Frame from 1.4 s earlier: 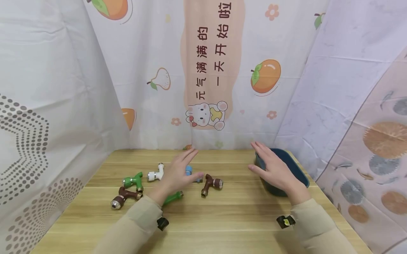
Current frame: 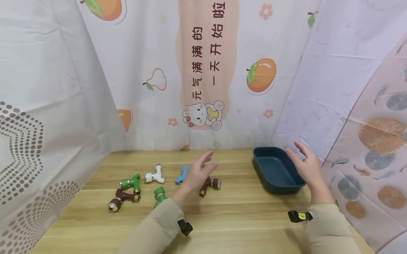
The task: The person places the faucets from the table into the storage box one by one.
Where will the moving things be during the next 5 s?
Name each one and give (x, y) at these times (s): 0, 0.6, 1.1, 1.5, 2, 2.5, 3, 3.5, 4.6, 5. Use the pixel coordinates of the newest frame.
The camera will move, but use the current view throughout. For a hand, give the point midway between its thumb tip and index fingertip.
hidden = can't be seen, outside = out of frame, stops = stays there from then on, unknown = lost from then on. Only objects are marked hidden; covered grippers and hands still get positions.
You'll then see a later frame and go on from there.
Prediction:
dark teal storage box: (279, 170) (279, 170) (279, 170) (279, 170) (279, 170) (279, 171) (277, 171) (271, 171) (256, 174) (252, 176)
left hand: (213, 158) (224, 161) (231, 165) (237, 167) (240, 170) (242, 170) (240, 168) (238, 168) (227, 168) (222, 168)
right hand: (294, 146) (302, 156) (308, 164) (306, 168) (301, 172) (302, 173) (301, 174) (294, 174) (278, 177) (274, 178)

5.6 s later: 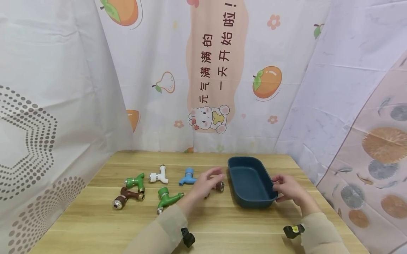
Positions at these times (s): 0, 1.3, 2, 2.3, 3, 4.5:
left hand: (222, 173) (218, 170) (213, 170) (210, 171) (197, 165) (153, 158)
right hand: (273, 187) (268, 181) stops

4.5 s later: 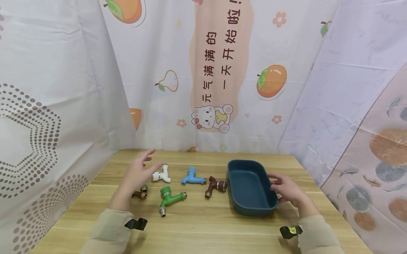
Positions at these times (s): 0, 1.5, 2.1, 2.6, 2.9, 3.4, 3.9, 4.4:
left hand: (156, 157) (126, 185) (125, 192) (125, 195) stops

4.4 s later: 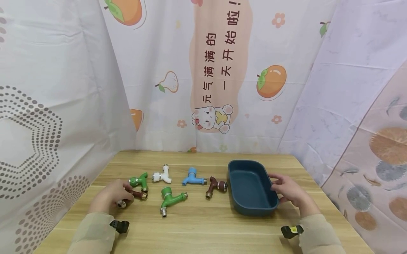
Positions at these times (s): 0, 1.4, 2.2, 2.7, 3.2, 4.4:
brown faucet: (132, 195) (132, 184) (135, 178) (142, 175) (150, 172) (177, 165)
left hand: (129, 196) (126, 186) (130, 178) (138, 177) (147, 173) (174, 165)

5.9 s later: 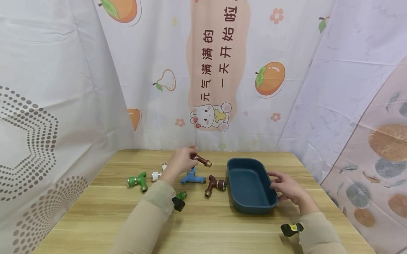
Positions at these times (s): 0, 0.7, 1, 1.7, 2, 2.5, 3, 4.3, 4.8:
brown faucet: (198, 159) (214, 160) (222, 163) (243, 173) (250, 178) (254, 184) (250, 190) stops
left hand: (195, 159) (212, 162) (221, 164) (241, 174) (247, 180) (251, 186) (254, 179) (247, 168) (240, 166)

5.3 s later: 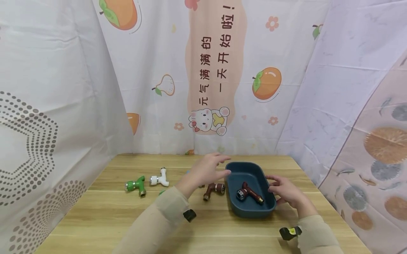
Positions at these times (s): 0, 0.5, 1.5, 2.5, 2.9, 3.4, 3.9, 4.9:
left hand: (231, 166) (220, 164) (199, 165) (184, 171) (177, 176) (173, 182) (170, 188) (165, 197)

